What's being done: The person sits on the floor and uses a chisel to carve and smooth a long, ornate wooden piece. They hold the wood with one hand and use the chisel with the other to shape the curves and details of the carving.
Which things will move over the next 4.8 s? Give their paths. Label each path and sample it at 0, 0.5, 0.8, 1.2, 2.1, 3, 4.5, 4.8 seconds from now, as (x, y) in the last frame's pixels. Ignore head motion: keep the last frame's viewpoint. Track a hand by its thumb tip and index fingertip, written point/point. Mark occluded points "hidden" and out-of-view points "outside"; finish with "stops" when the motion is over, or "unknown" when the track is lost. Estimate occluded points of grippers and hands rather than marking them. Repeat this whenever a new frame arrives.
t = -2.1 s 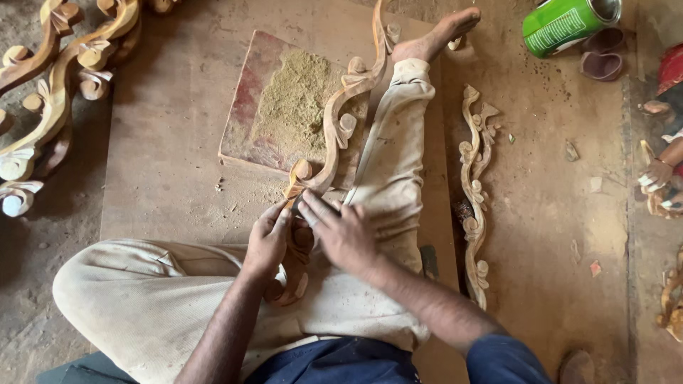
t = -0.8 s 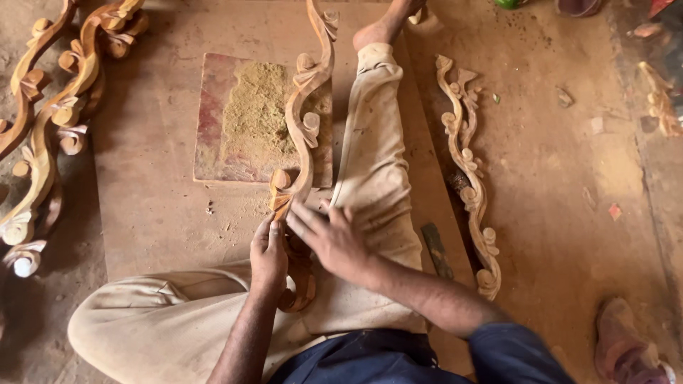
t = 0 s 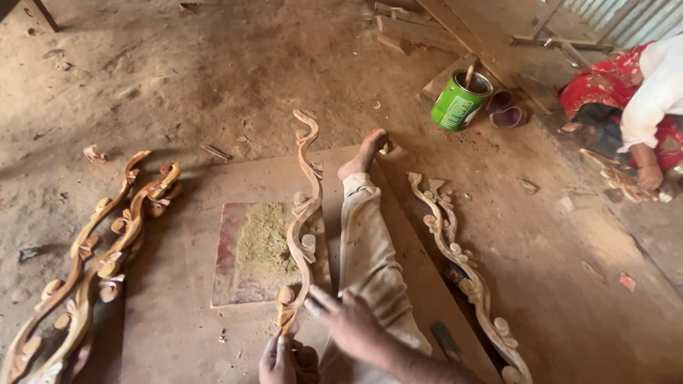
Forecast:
long carved wooden scroll piece: (293, 235) (296, 248) (293, 224) (291, 226) (303, 236) (309, 234) (302, 230) (294, 229)
small folded grey sandpaper: (315, 301) (303, 336) (302, 317) (301, 326) (298, 336) (302, 343) (336, 295) (328, 310)
left hand: (282, 338)/(285, 326) (284, 344)/(294, 337) (279, 327)/(289, 318) (270, 332)/(290, 326) (237, 340)/(302, 318) (244, 345)/(308, 318) (329, 339)/(333, 322) (343, 342)/(332, 320)
right hand: (323, 322)/(301, 311) (326, 332)/(297, 320) (333, 334)/(304, 318) (325, 310)/(294, 301) (319, 322)/(285, 328) (320, 343)/(294, 341) (335, 309)/(319, 288) (325, 335)/(319, 314)

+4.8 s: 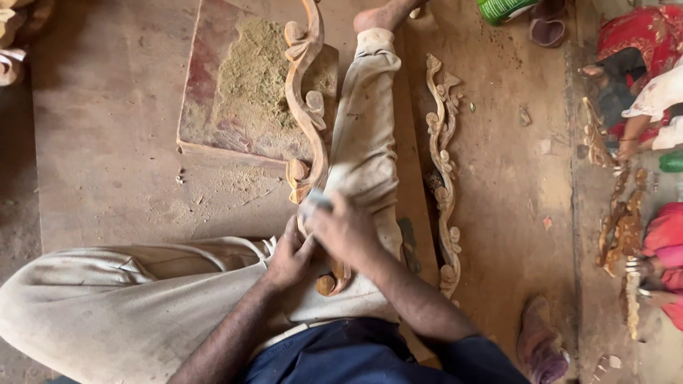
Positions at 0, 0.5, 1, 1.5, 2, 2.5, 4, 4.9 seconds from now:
long carved wooden scroll piece: (293, 94) (303, 101) (311, 106) (315, 115) (307, 117) stops
small folded grey sandpaper: (316, 205) (318, 213) (283, 222) (279, 209) (301, 203) (311, 198) (320, 207) (321, 203)
left hand: (316, 237)/(309, 212) (316, 238)/(313, 219) (279, 234)/(266, 213) (279, 206)/(271, 209) (308, 206)/(297, 208) (314, 200)/(301, 203) (325, 226)/(323, 192) (328, 226)/(328, 193)
right hand: (305, 230)/(305, 206) (317, 222)/(316, 198) (292, 224)/(300, 191) (276, 121)/(294, 82) (269, 118)/(289, 82) (266, 112)/(287, 79) (273, 120)/(290, 90) (273, 120)/(287, 94)

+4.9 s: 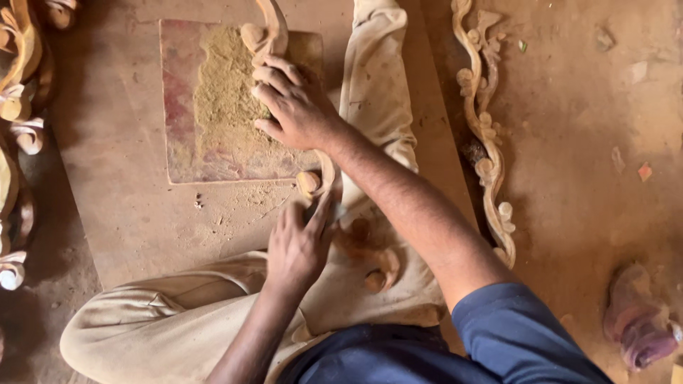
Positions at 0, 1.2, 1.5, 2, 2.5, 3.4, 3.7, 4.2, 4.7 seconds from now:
small folded grey sandpaper: (318, 211) (314, 207) (320, 200) (331, 193) (317, 202) hidden hidden hidden hidden
left hand: (332, 234)/(324, 198) (320, 200)/(307, 204) (331, 192)/(317, 201) (342, 189)/(328, 192) (329, 193)/(319, 196) (324, 198)/(322, 200) (332, 185)/(326, 193) (328, 181)/(322, 193) (337, 181)/(324, 193)
right hand: (258, 125)/(261, 93) (261, 125)/(263, 88) (262, 125)/(265, 89) (262, 124)/(264, 89) (262, 125)/(267, 91) (262, 125)/(268, 90) (268, 124)/(273, 90) (273, 127)/(277, 90) (275, 125)/(278, 89)

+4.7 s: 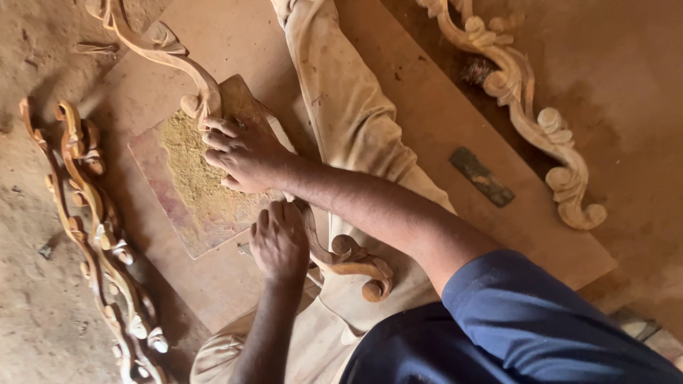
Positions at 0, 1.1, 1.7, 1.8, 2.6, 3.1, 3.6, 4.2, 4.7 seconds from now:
long carved wooden scroll piece: (240, 156) (244, 153) (243, 157) (248, 163) (239, 159) (236, 155) (245, 155) (243, 154) (212, 168)
small folded grey sandpaper: hidden (275, 226) (269, 222) (283, 245) (275, 253) (265, 223) (276, 273) (267, 236) (298, 278)
left hand: (296, 209)/(289, 223) (295, 236)/(271, 221) (287, 231)/(263, 217) (286, 233)/(266, 216) (289, 242)/(263, 228) (291, 240)/(262, 229) (290, 261)/(259, 245) (283, 238)/(264, 219) (306, 282)/(289, 267)
right hand: (229, 182)/(215, 154) (231, 182)/(225, 159) (227, 182)/(221, 162) (227, 181)/(222, 161) (226, 180)/(217, 158) (226, 185)/(220, 165) (226, 177)/(221, 159) (227, 179)/(224, 164) (235, 207)/(239, 197)

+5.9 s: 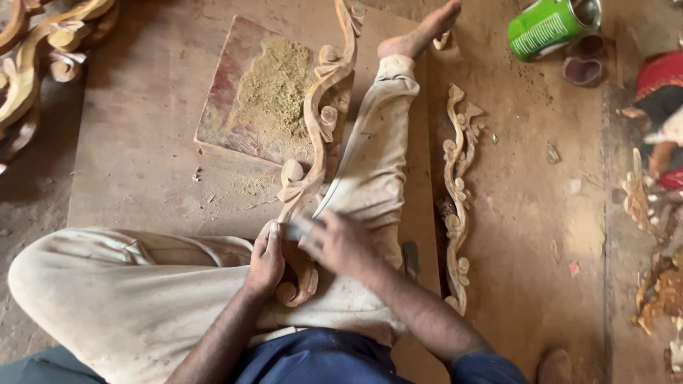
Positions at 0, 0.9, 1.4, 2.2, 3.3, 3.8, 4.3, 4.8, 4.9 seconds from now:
long carved wooden scroll piece: (312, 109) (315, 116) (248, 84) (264, 104) (261, 104) (256, 101) (259, 111) (260, 105) (260, 103)
small folded grey sandpaper: (302, 228) (319, 186) (333, 214) (321, 214) (303, 226) (282, 212) (302, 232) (306, 225) (319, 224)
left hand: (274, 226)/(288, 223) (277, 230)/(292, 229) (290, 214)/(300, 210) (293, 99)/(293, 78) (275, 104)/(282, 83) (278, 99)/(284, 87) (278, 100)/(283, 85) (274, 106)/(284, 85) (277, 105)/(284, 88)
right hand: (304, 227)/(301, 194) (324, 204)/(321, 174) (335, 233)/(333, 209) (320, 230)/(313, 204) (306, 242)/(302, 214) (300, 240)/(294, 208) (298, 245)/(293, 215) (312, 242)/(305, 224) (318, 241)/(311, 224)

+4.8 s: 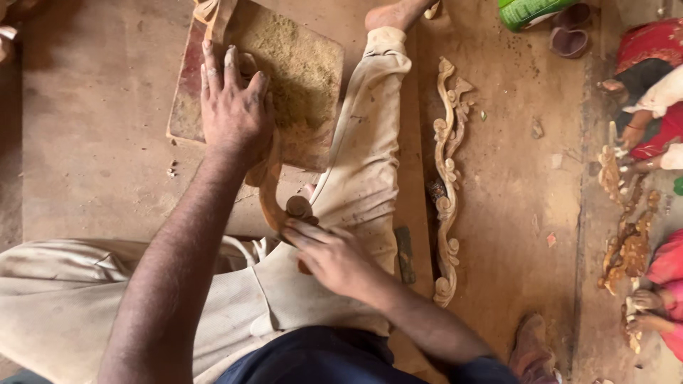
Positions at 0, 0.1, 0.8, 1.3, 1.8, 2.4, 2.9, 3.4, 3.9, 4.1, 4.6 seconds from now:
long carved wooden scroll piece: (232, 98) (232, 96) (221, 68) (226, 65) (222, 54) (222, 73) (211, 76) (215, 69) (210, 65) stops
small folded grey sandpaper: (293, 233) (307, 230) (321, 211) (323, 208) (300, 182) (285, 187) (327, 208) (312, 178) (324, 205) (326, 205) (332, 199)
left hand: (248, 99)/(257, 75) (251, 99)/(258, 78) (239, 60)/(247, 36) (244, 58)/(250, 39) (247, 47)/(249, 34) (250, 56)/(246, 42) (241, 55)/(236, 49) (236, 52)/(236, 32) unknown
right hand: (301, 250)/(292, 231) (308, 249)/(298, 230) (319, 232)/(304, 211) (321, 213)/(291, 205) (317, 198)/(282, 190) (316, 209)/(276, 203) (329, 216)/(306, 200) (311, 200)/(329, 190) (313, 208)/(323, 207) (315, 211)/(325, 209) (320, 206)/(326, 207)

